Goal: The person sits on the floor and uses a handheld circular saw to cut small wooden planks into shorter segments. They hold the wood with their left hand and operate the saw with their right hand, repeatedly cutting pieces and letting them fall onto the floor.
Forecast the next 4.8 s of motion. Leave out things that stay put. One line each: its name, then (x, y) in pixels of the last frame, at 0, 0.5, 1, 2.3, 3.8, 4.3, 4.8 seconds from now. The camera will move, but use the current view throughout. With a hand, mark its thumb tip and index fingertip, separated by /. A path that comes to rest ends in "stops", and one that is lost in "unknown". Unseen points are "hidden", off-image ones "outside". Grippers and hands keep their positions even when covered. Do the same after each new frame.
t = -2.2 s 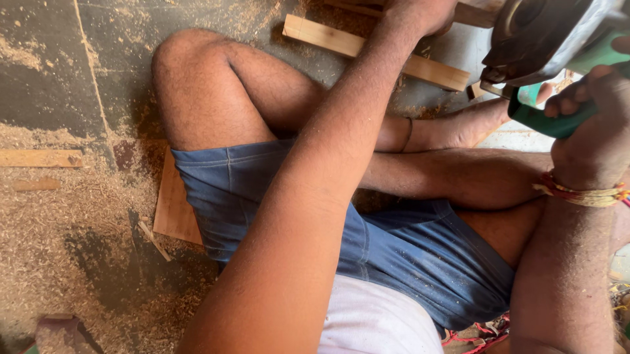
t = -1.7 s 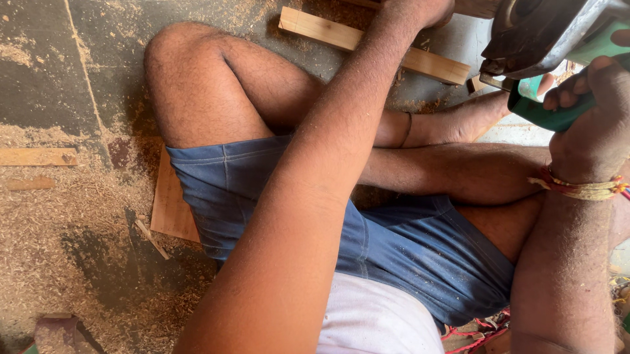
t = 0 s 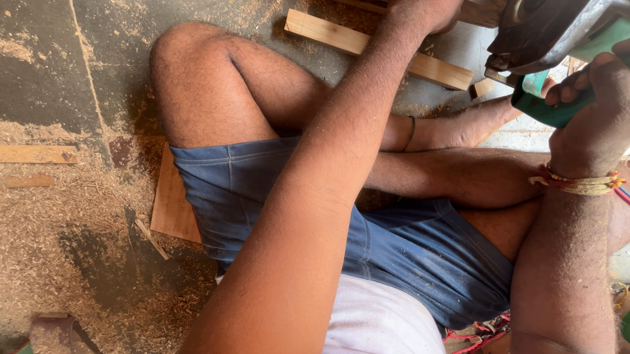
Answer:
green handheld circular saw: (563, 37) (564, 25) (615, 44) outside (581, 51) (569, 53) (564, 51)
short wooden plank with darker grain: hidden (476, 9) outside outside outside (468, 5) (470, 7)
right hand: (602, 75)/(593, 69) (606, 60)/(584, 76) outside outside (600, 101)/(607, 73) (596, 103)/(602, 72) (584, 102)/(574, 100)

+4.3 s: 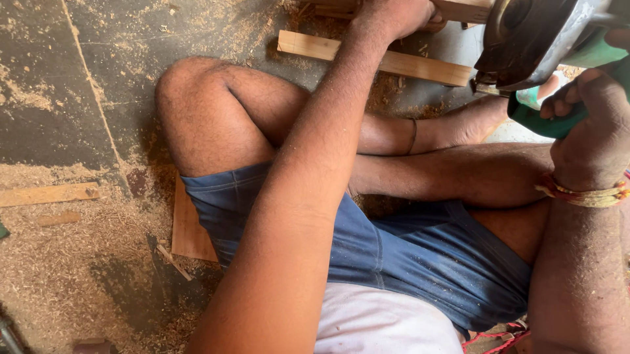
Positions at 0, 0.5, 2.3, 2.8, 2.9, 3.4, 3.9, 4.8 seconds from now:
green handheld circular saw: (556, 44) (552, 43) (554, 42) (551, 42) (552, 43) (549, 37) (551, 33) outside
short wooden plank with darker grain: (453, 8) (451, 9) hidden (457, 20) (458, 21) (461, 19) (446, 12) (563, 2)
right hand: (591, 94)/(595, 61) (580, 94)/(570, 92) (598, 85)/(577, 95) (594, 84)/(577, 98) (596, 84)/(579, 99) (592, 75)/(576, 91) (600, 51)/(583, 70) outside

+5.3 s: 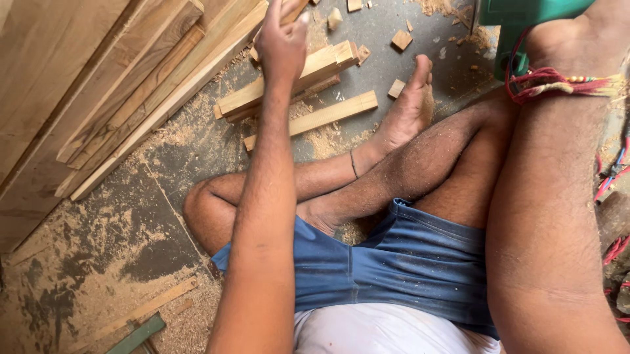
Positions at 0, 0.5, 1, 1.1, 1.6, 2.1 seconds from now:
green handheld circular saw: (526, 5) outside outside outside outside outside
short wooden plank with darker grain: (290, 78) (289, 69) outside outside outside outside
short pale wooden plank: (311, 121) (311, 121) (311, 121) (311, 121) (325, 120) (304, 81)
left hand: (310, 21)/outside (288, 82)/(283, 56) outside outside (335, 128)/(341, 102) (314, 92)/(316, 58)

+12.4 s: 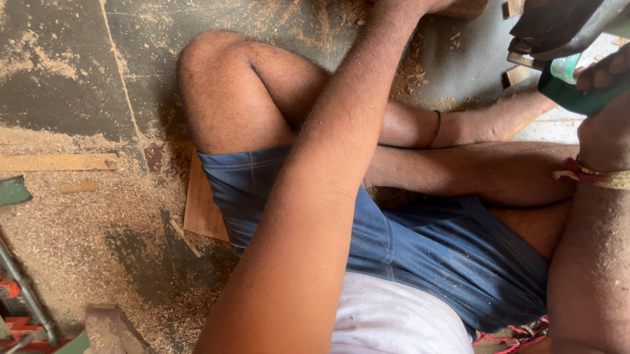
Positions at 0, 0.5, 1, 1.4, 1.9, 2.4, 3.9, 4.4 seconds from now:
green handheld circular saw: (573, 34) (573, 28) (627, 20) outside outside outside outside outside
short pale wooden plank: (453, 5) outside outside outside outside outside outside outside
right hand: (626, 73)/(605, 84) (625, 46)/(602, 62) outside outside outside outside outside outside

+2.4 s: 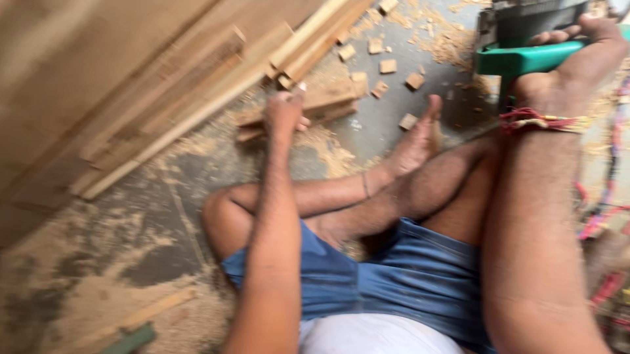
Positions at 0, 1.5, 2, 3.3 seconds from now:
green handheld circular saw: (541, 39) (392, 82) (371, 95) (373, 93)
short pale wooden plank: (297, 104) (303, 108) (309, 105) (318, 99)
left hand: (302, 90)/(300, 98) (335, 104)/(333, 82) (348, 97)/(341, 90) (352, 96)/(347, 79)
right hand: (592, 16)/(586, 29) (411, 90)/(408, 76) (392, 112)/(384, 94) (397, 110)/(389, 91)

